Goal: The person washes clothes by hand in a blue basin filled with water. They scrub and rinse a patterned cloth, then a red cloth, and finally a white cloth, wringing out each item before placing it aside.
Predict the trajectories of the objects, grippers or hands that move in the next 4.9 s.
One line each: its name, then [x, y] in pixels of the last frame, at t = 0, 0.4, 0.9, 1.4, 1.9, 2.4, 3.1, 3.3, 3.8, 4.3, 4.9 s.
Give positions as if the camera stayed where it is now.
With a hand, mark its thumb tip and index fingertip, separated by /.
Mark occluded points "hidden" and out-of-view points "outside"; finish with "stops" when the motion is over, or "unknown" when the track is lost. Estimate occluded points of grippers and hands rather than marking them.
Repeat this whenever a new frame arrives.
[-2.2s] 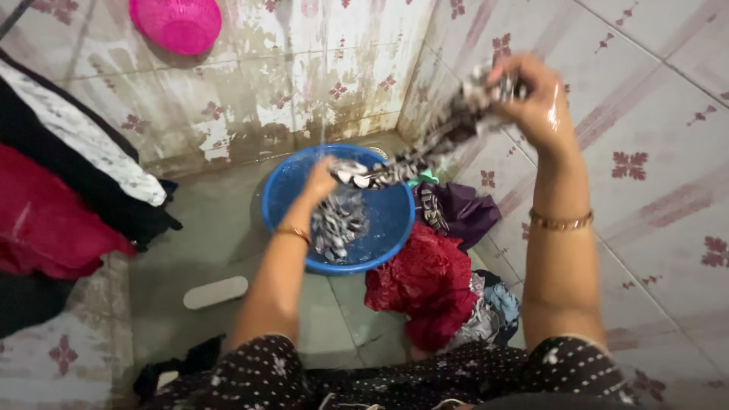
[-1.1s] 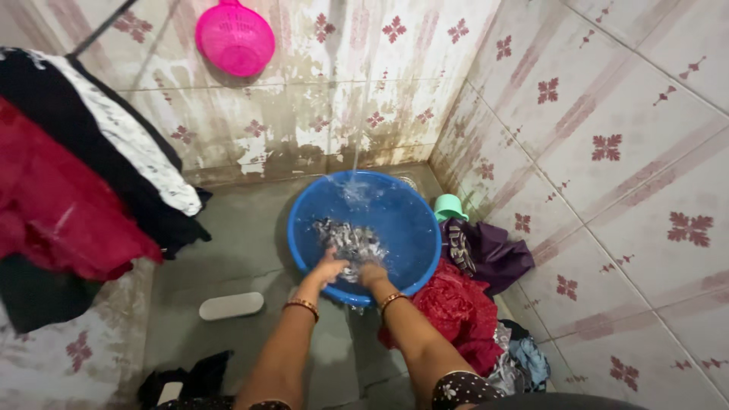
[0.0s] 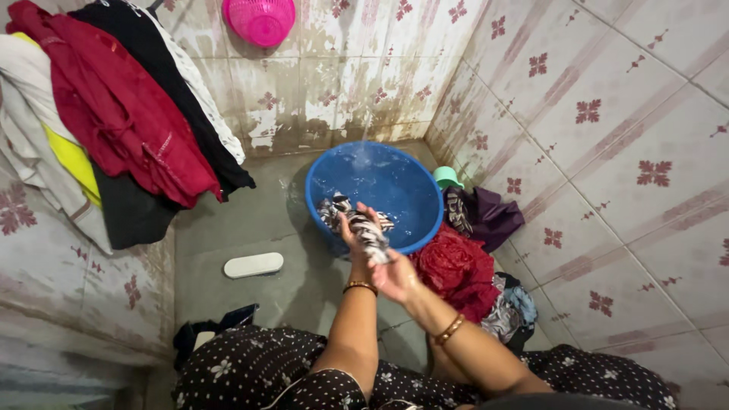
black, white and brown patterned garment: [361, 228] [355, 224] [368, 209] [356, 222] [353, 219] [363, 220] [384, 227] [385, 231] [364, 219] [357, 229] [370, 221]
left hand: [345, 211]/[357, 210] [364, 217]/[373, 220] [337, 188]/[349, 192] [345, 203]/[353, 204] [370, 208]/[370, 219] [348, 195]/[364, 204] [374, 194]/[384, 210] [372, 195]/[382, 211] [376, 200]/[368, 186] [367, 195]/[368, 202] [362, 188]/[376, 203]
right hand: [373, 249]/[361, 258] [377, 251]/[345, 252] [407, 211]/[418, 212] [376, 244]/[367, 260] [371, 255]/[355, 258] [387, 253]/[370, 245] [396, 249]/[397, 252] [384, 261]/[391, 263] [374, 258]/[370, 272] [388, 256]/[364, 239] [393, 264]/[372, 251]

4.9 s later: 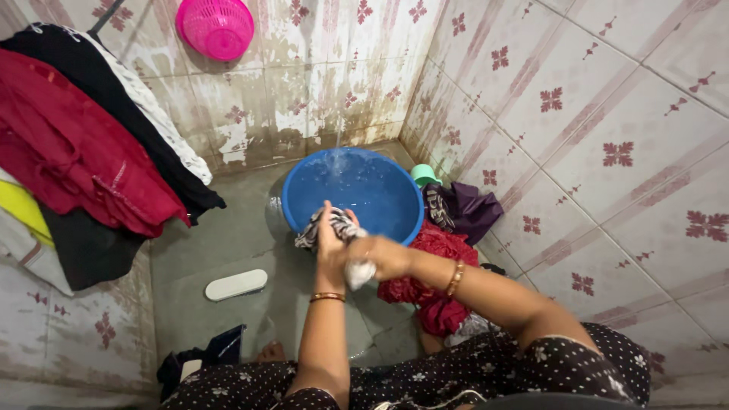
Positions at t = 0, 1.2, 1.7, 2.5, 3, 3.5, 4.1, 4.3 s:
black, white and brown patterned garment: [339, 232] [343, 219] [342, 235] [379, 222] [388, 239] [391, 255] [380, 245] [384, 250]
left hand: [329, 199]/[344, 213] [381, 221]/[376, 206] [335, 191]/[345, 199] [350, 202]/[375, 199] [386, 213]/[397, 226] [373, 210]/[398, 219] [361, 207]/[377, 201] [374, 208]/[385, 207]
right hand: [366, 274]/[342, 264] [381, 224]/[383, 217] [374, 280]/[356, 254] [369, 196]/[387, 189] [375, 202]/[377, 182] [364, 226]/[359, 209] [408, 181]/[392, 179] [381, 171]/[375, 171]

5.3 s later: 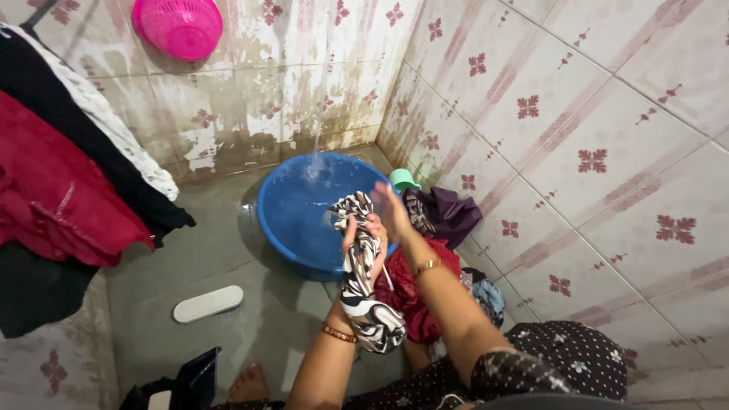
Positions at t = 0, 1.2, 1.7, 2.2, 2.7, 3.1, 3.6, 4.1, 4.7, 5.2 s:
black, white and brown patterned garment: [362, 271] [387, 310] [398, 301] [370, 281] [358, 263] [377, 226] [392, 250] [397, 291] [409, 197] [493, 213]
left hand: [348, 215]/[368, 218] [391, 245]/[393, 240] [386, 240]/[377, 235] [361, 230]/[365, 219] [339, 218]/[347, 213] [339, 218]/[346, 212] [395, 262]/[402, 238] [429, 324]/[432, 305] [375, 216]/[355, 207] [429, 229]/[421, 221]
right hand: [383, 187]/[366, 188] [350, 241]/[359, 244] [352, 242]/[355, 239] [370, 243]/[344, 218] [372, 279]/[355, 273] [419, 203]/[415, 199] [375, 245]/[369, 243] [381, 274]/[370, 275] [462, 177]/[449, 169] [514, 173]/[500, 169]

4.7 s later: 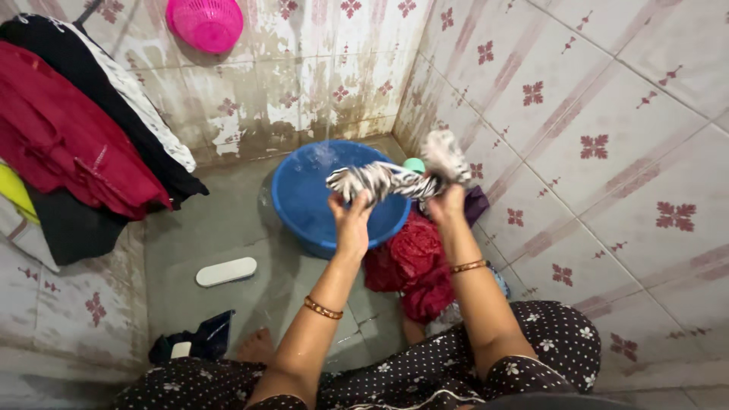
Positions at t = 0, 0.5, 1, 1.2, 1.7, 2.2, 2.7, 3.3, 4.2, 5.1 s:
black, white and brown patterned garment: [399, 180] [480, 198] [419, 207] [390, 182] [380, 112] [82, 128] [73, 105] [151, 139] stops
dark red garment: [426, 296] [426, 296] [426, 296] [426, 296] [426, 296] [426, 296] [426, 296] [426, 296] [437, 282] [434, 222]
left hand: [363, 196]/[345, 188] [415, 210]/[408, 203] [432, 149]/[444, 126] [404, 104]/[415, 68] [335, 192]/[375, 159] outside [27, 103]/outside [199, 133]/[190, 104] [366, 213]/[367, 197] [395, 224]/[402, 207]
right hand: [453, 163]/[441, 155] [502, 159]/[489, 155] [413, 190]/[417, 163] [372, 218]/[426, 199] [338, 86]/[423, 71] outside [180, 124]/[177, 108] [362, 265]/[367, 259] [437, 253]/[454, 247] [475, 207]/[487, 205]

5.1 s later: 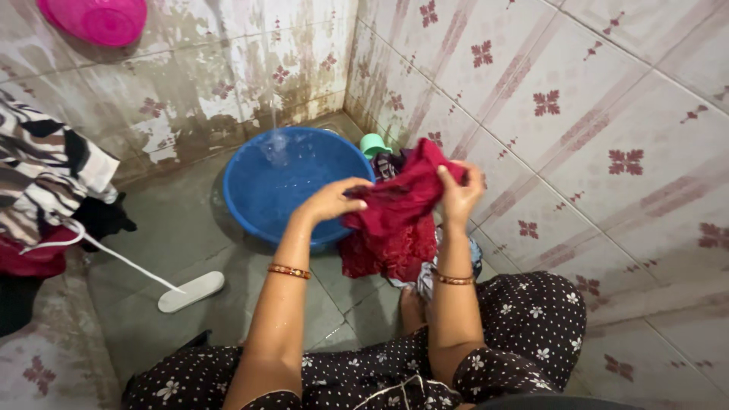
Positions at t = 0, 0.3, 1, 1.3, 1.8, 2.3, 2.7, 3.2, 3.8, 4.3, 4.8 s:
sheer red cloth: [385, 248] [385, 248] [387, 174] [325, 131] [311, 211] [308, 225] [320, 231] [313, 220] [302, 200] [284, 198] [288, 202]
dark red garment: [404, 194] [470, 246] stops
left hand: [365, 202]/[369, 184] [341, 201]/[342, 184] [377, 221]/[357, 165] [311, 149]/[278, 123] [304, 227]/[295, 193] [301, 220]/[297, 213] [296, 221]/[294, 218] [354, 257]/[328, 253] [267, 185]/[255, 178] [305, 235]/[290, 204] [309, 248]/[304, 234]
right hand: [442, 171]/[453, 166] [407, 204]/[427, 178] [400, 161]/[402, 145] [350, 125]/[359, 99] [306, 221]/[304, 183] [301, 219]/[296, 204] [322, 197]/[316, 195] [356, 232]/[363, 209] [346, 156]/[345, 148] [305, 234]/[299, 201] [307, 215]/[297, 204]

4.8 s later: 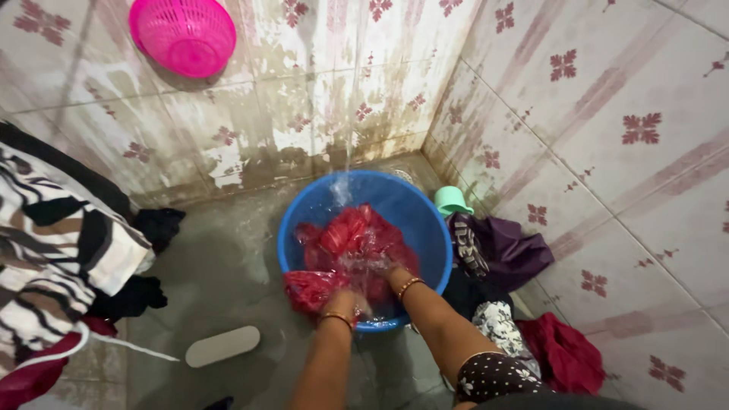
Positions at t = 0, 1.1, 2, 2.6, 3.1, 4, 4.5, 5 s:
sheer red cloth: [351, 256] [339, 219] [399, 237] [377, 241] [363, 249] [365, 261] [375, 309] [377, 320]
left hand: [364, 315]/[362, 294] [238, 159]/[228, 147] [387, 258]/[363, 209] [263, 102]/[246, 72] [362, 285]/[358, 261] [304, 195]/[302, 196] [302, 275]/[274, 257] [363, 310]/[365, 298]
right hand: [368, 275]/[359, 258] [510, 119]/[504, 109] [456, 129]/[449, 126] [549, 160]/[562, 129] [387, 281]/[394, 247] [458, 247]/[458, 242] [477, 261]/[470, 258] [421, 326]/[414, 302]

